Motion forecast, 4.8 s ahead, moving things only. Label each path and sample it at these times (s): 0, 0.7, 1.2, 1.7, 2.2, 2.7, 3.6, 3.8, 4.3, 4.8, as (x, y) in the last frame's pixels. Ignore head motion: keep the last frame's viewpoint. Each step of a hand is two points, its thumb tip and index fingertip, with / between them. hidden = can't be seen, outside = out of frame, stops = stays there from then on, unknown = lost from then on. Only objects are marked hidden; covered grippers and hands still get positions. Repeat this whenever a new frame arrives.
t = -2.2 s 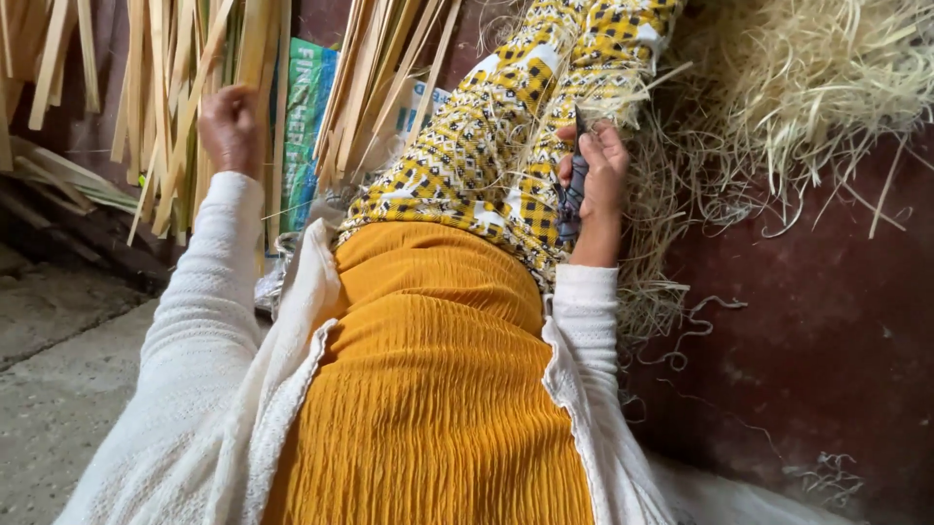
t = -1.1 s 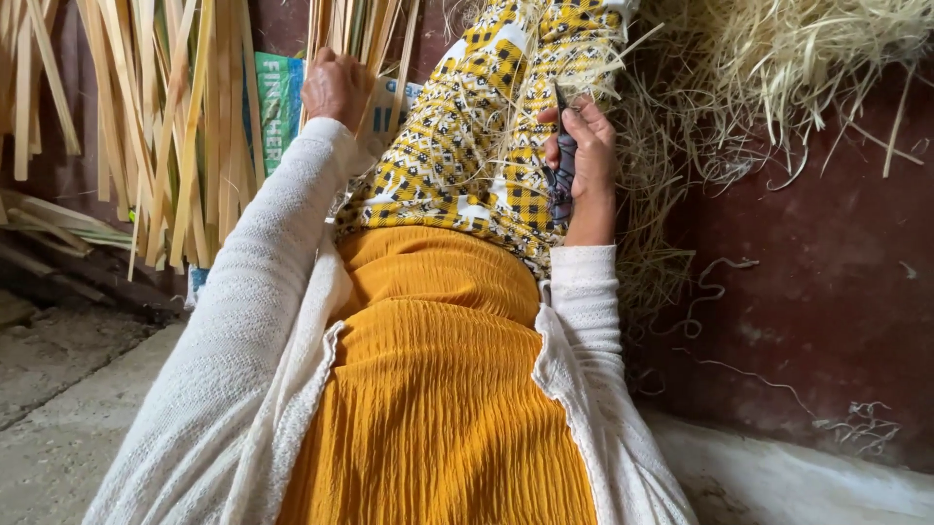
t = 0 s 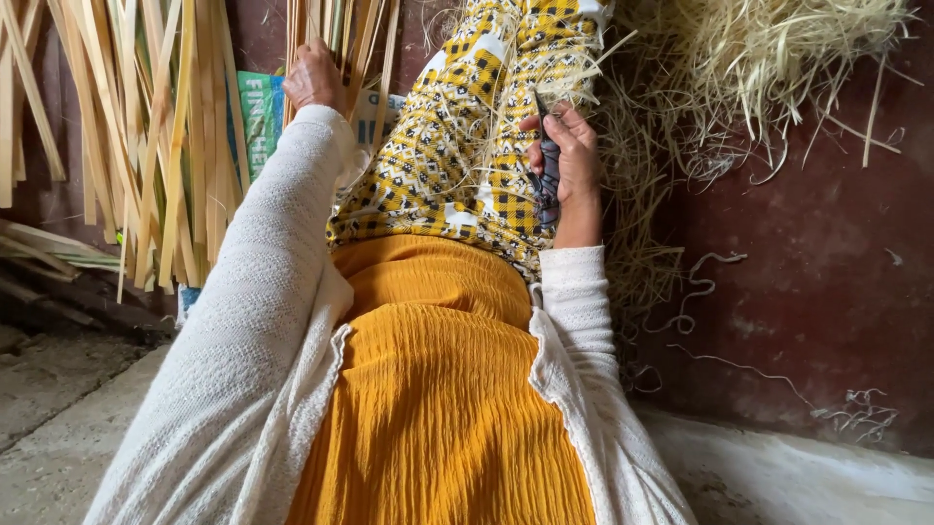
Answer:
knife with dark wrapped handle: (547, 163) (545, 160) (545, 164) (619, 164) (599, 170) (554, 197) (558, 201) (561, 204) (626, 195) (752, 199)
thin bamboo strip with green edge: hidden (311, 49) (300, 42) (511, 110) (609, 115) (557, 124) (551, 130) (557, 131) (539, 164) (428, 177)
left hand: (317, 69)/(318, 57) (342, 58)/(329, 40) (304, 58)/(316, 43) (411, 148)/(425, 140) (480, 161)/(489, 140) (544, 160)/(558, 137) (550, 155)/(531, 170) (550, 152)/(525, 168) (517, 190)/(489, 214) (423, 194)/(415, 213)
right hand: (544, 118)/(552, 116) (541, 115)/(548, 113) (542, 118)/(544, 118) (637, 109)/(639, 81) (614, 123)/(613, 102) (562, 155)/(556, 120) (554, 157)/(566, 136) (555, 158)/(560, 143) (629, 156)/(640, 134) (807, 152)/(838, 132)

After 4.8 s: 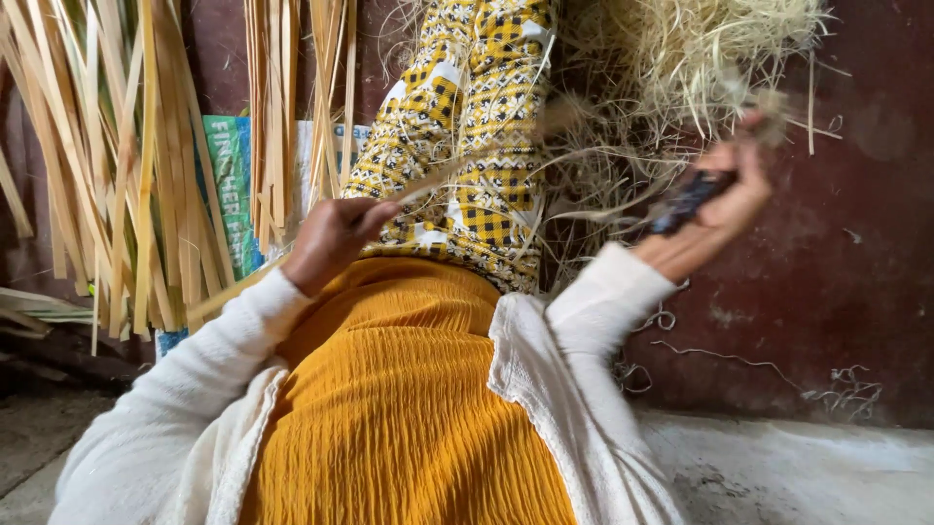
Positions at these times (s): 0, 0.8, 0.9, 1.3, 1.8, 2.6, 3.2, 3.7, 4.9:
knife with dark wrapped handle: (703, 190) (504, 212) (507, 211) (509, 212) (517, 211) (597, 196) (494, 209) (501, 213) (514, 211)
thin bamboo strip with green edge: (397, 197) (495, 146) (494, 148) (506, 149) (518, 147) (463, 153) (475, 141) (478, 145) (489, 147)
left hand: (394, 212)/(388, 232) (491, 177)/(491, 169) (492, 178)/(488, 171) (494, 174)/(481, 185) (496, 176)/(465, 199) (442, 176)/(446, 187) (474, 167)/(479, 155) (486, 171)/(487, 151) (487, 170)/(472, 180)
right hand: (745, 141)/(770, 120) (495, 177)/(507, 127) (496, 175)/(509, 125) (493, 170)/(500, 148) (502, 173)/(509, 160) (618, 139)/(626, 100) (485, 170)/(491, 120) (483, 175)/(491, 124) (501, 175)/(499, 150)

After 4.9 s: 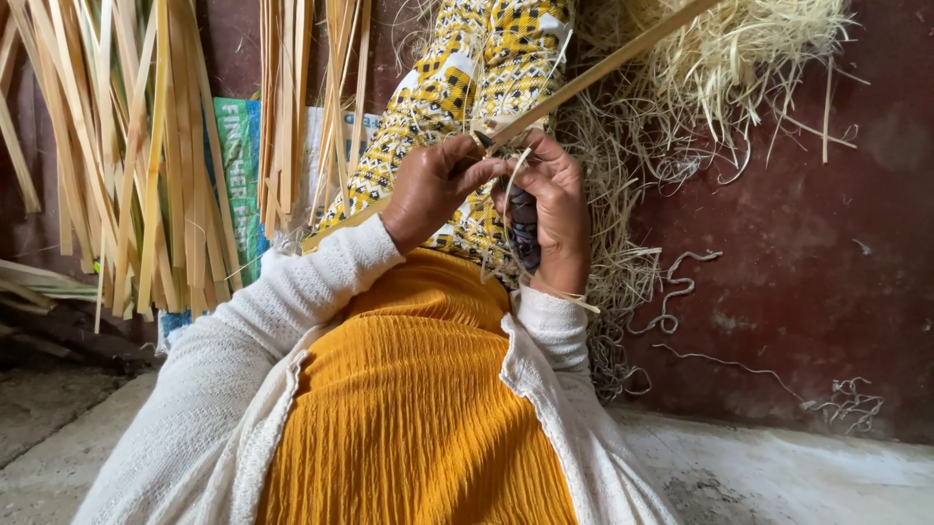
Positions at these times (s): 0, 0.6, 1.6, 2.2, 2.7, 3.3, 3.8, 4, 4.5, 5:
knife with dark wrapped handle: (521, 203) (624, 178) (504, 210) (522, 209) (537, 201) (534, 200) (549, 189) (561, 183) (637, 169) (527, 233)
thin bamboo strip with green edge: (499, 137) (468, 195) (490, 158) (485, 170) (457, 181) (464, 187) (444, 198) (437, 207) (418, 202) (478, 172)
left hand: (495, 160)/(481, 171) (457, 212)/(443, 227) (470, 167)/(476, 167) (466, 182)/(475, 185) (455, 190)/(458, 193) (457, 199)/(460, 196) (447, 205)/(449, 206) (444, 211)/(446, 213) (411, 213)/(418, 213) (461, 185)/(472, 179)
right hand: (510, 166)/(510, 141) (641, 122)/(651, 108) (492, 177)/(492, 157) (508, 173)/(506, 150) (532, 162)/(530, 136) (529, 167)/(535, 144) (544, 154)/(553, 132) (555, 149)/(562, 127) (645, 121)/(656, 118) (520, 200)/(525, 173)

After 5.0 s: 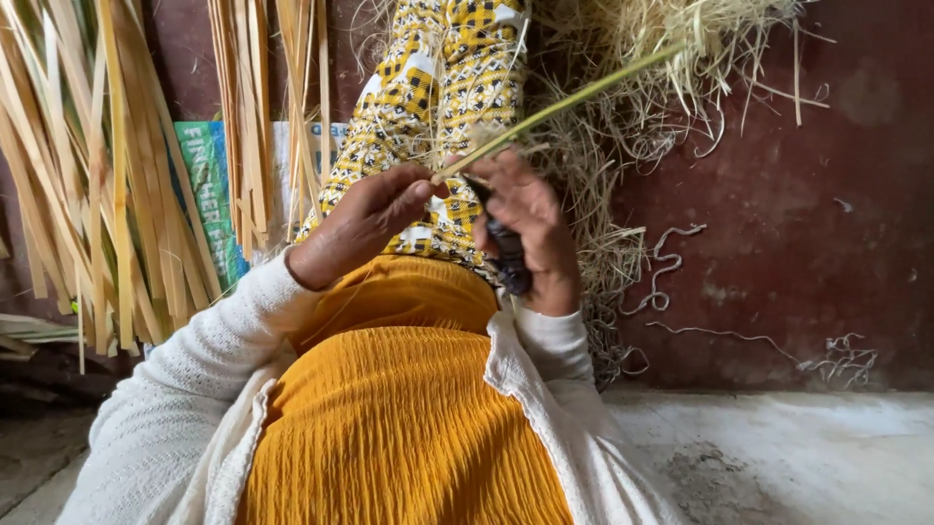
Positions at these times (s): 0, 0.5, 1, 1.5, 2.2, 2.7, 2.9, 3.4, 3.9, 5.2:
knife with dark wrapped handle: (499, 230) (520, 216) (558, 201) (582, 187) (607, 183) (484, 201) (482, 202) (491, 195) (526, 172) (490, 191)
thin bamboo strip with green edge: (445, 174) (460, 188) (444, 204) (430, 212) (410, 184) (461, 140) (460, 144) (468, 144) (453, 174) (452, 157)
left hand: (429, 189)/(441, 181) (445, 198)/(461, 205) (433, 211)/(447, 217) (419, 222)/(437, 232) (401, 201)/(422, 210) (461, 173)/(462, 144) (464, 165)/(464, 157) (470, 163)/(462, 166) (454, 180)/(448, 205) (439, 170)/(451, 172)
right hand: (489, 198)/(491, 171) (518, 186)/(517, 149) (559, 170)/(564, 128) (589, 155)/(597, 107) (629, 128)/(641, 82) (473, 165)/(478, 137) (466, 164)/(472, 128) (477, 161)/(476, 146) (519, 133)/(522, 121) (476, 159)/(476, 137)

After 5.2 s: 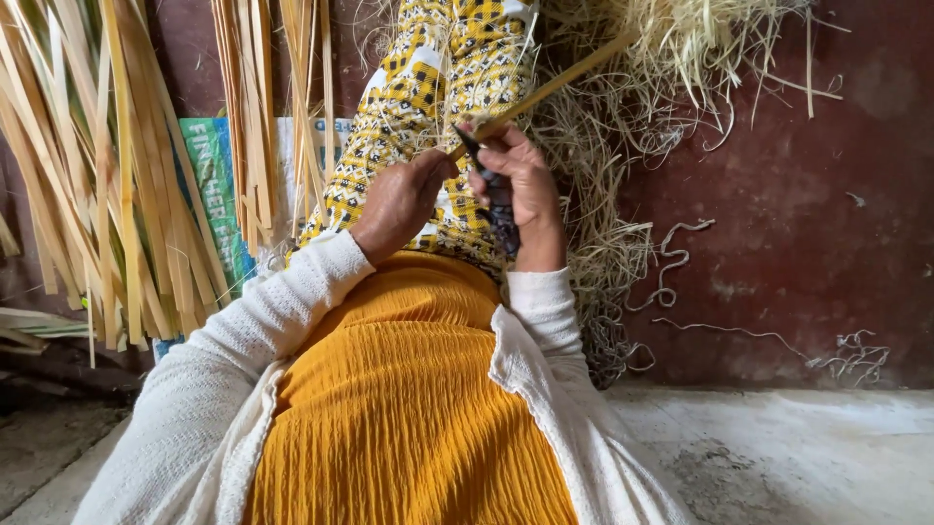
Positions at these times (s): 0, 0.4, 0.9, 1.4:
knife with dark wrapped handle: (493, 187) (517, 168) (548, 151) (579, 150)
thin bamboo strip with green edge: (455, 153) (442, 175) (419, 207) hidden
left hand: (442, 166)/(454, 168) (436, 185)/(450, 188) (418, 214)/(426, 219) (407, 92)/(405, 88)
right hand: (479, 154)/(479, 132) (508, 130)/(513, 109) (546, 114)/(544, 92) (591, 108)/(596, 69)

